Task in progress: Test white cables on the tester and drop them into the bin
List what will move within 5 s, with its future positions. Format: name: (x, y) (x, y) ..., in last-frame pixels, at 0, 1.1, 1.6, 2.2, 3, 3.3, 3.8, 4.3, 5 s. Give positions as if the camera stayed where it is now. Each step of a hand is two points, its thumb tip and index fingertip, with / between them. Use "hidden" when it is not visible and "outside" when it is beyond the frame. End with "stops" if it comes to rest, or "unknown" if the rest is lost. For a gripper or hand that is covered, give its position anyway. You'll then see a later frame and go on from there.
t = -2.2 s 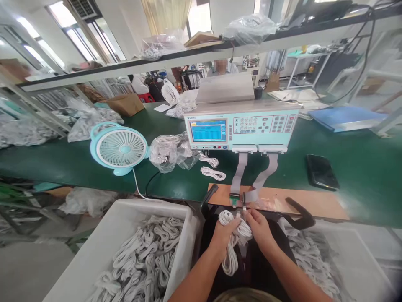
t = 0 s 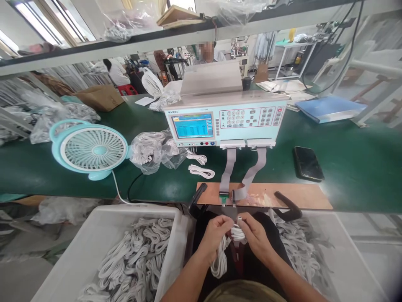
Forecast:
coiled white cable: (237, 233) (237, 227) (233, 222) (234, 222) (248, 237) hidden hidden hidden hidden
coiled white cable: (219, 258) (215, 249) (218, 243) (221, 248) (226, 256) (237, 256) (241, 256) (237, 242) (237, 228)
left hand: (235, 221)/(235, 225) (232, 216)/(231, 224) (225, 209)/(228, 217) (226, 205)/(227, 217) (231, 215)/(235, 222) (237, 220)/(237, 225) (239, 232)/(237, 234) (235, 230)/(238, 236) (233, 218)/(233, 221)
right hand: (240, 221)/(237, 226) (233, 210)/(232, 214) (232, 209)/(229, 209) (232, 209)/(229, 209) (250, 220)/(254, 230) (279, 241)/(277, 237) (241, 235)/(241, 243) (239, 219)/(237, 223) (234, 211)/(236, 218)

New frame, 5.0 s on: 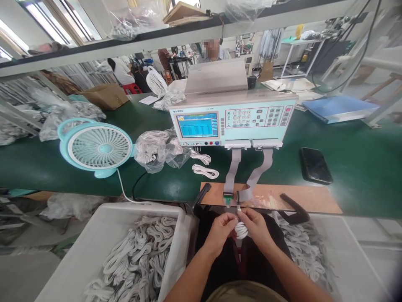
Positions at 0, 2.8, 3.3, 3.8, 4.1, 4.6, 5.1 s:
coiled white cable: (241, 230) (233, 223) hidden hidden hidden hidden hidden
coiled white cable: hidden (131, 269) (188, 264) (248, 258) (256, 259) (250, 259) (240, 227)
coiled white cable: hidden (118, 288) (173, 281) (227, 274) (239, 277) (224, 273) (227, 255)
left hand: (238, 220)/(237, 223) (130, 248)/(133, 241) unknown
right hand: (238, 213)/(240, 220) (236, 211)/(234, 214) unknown

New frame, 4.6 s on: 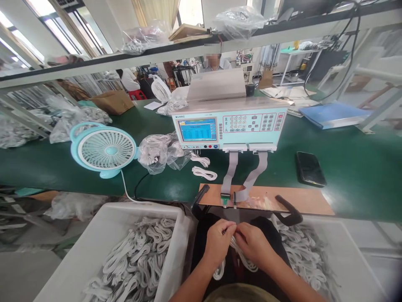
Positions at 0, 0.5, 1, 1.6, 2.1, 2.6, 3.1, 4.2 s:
coiled white cable: (244, 256) (236, 226) (233, 226) (233, 227) (230, 226) (231, 224) hidden hidden
coiled white cable: (219, 268) (223, 252) (212, 245) (220, 246) (220, 238) (226, 250) (233, 263) (234, 232)
left hand: (234, 226)/(239, 226) (231, 217)/(229, 213) (225, 212)/(228, 220) (226, 210)/(227, 220) (227, 207)/(226, 217) (228, 204)/(223, 217) (226, 215)/(232, 227) (232, 220)/(230, 217)
right hand: (238, 231)/(236, 238) (236, 213)/(235, 217) (234, 209)/(233, 214) (232, 210)/(231, 212) (231, 211)/(232, 214) (232, 212)/(234, 215) (288, 239)/(294, 241) (236, 216)/(235, 219)

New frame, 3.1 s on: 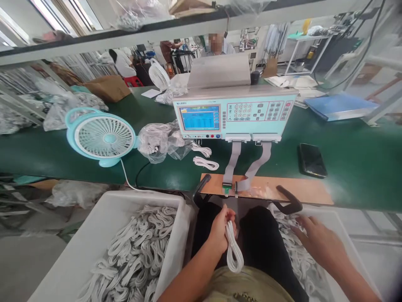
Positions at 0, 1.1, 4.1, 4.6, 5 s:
coiled white cable: (234, 247) (235, 220) hidden hidden hidden
coiled white cable: hidden hidden hidden (132, 295) (117, 265)
left hand: (227, 204)/(233, 215) (234, 209)/(231, 206) (157, 278)/(155, 267) (116, 290)/(116, 289) (105, 244)/(111, 239)
right hand: (287, 226)/(292, 228) (237, 205)/(235, 207) unknown

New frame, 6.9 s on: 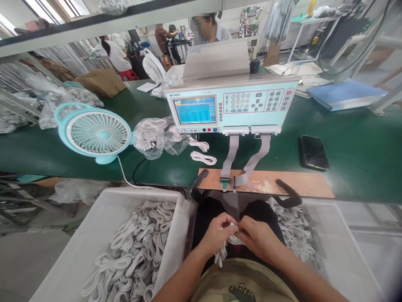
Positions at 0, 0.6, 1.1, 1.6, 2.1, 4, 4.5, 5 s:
coiled white cable: (236, 238) (234, 210) (234, 203) (235, 207) (235, 207) (232, 204) hidden hidden
coiled white cable: (220, 254) (222, 234) (215, 226) (214, 223) (218, 222) hidden (232, 236) (248, 240)
left hand: (237, 226)/(236, 227) (230, 206)/(230, 203) (225, 195)/(225, 205) (225, 194)/(225, 204) (226, 194)/(225, 204) (228, 189)/(223, 200) (224, 199)/(227, 208) (258, 221)/(255, 230)
right hand: (241, 230)/(240, 234) (234, 196)/(236, 203) (233, 192)/(233, 198) (233, 192)/(231, 195) (233, 192)/(230, 194) (234, 194)/(235, 198) (279, 215)/(281, 217) (241, 265)/(240, 267)

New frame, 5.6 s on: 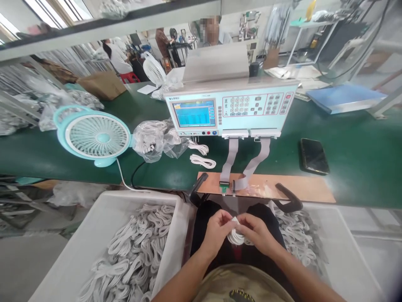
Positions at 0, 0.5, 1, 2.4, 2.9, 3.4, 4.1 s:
coiled white cable: (236, 234) (233, 217) (235, 218) hidden hidden hidden (235, 224)
coiled white cable: hidden hidden hidden hidden hidden (116, 257) (227, 240)
left hand: (237, 223)/(232, 222) (228, 207)/(229, 205) (226, 202)/(227, 210) (151, 239)/(151, 240) (144, 242)/(140, 250) (100, 242)/(113, 239) (228, 208)/(226, 214)
right hand: (236, 226)/(237, 229) (235, 205)/(236, 210) (233, 200)/(235, 205) unknown

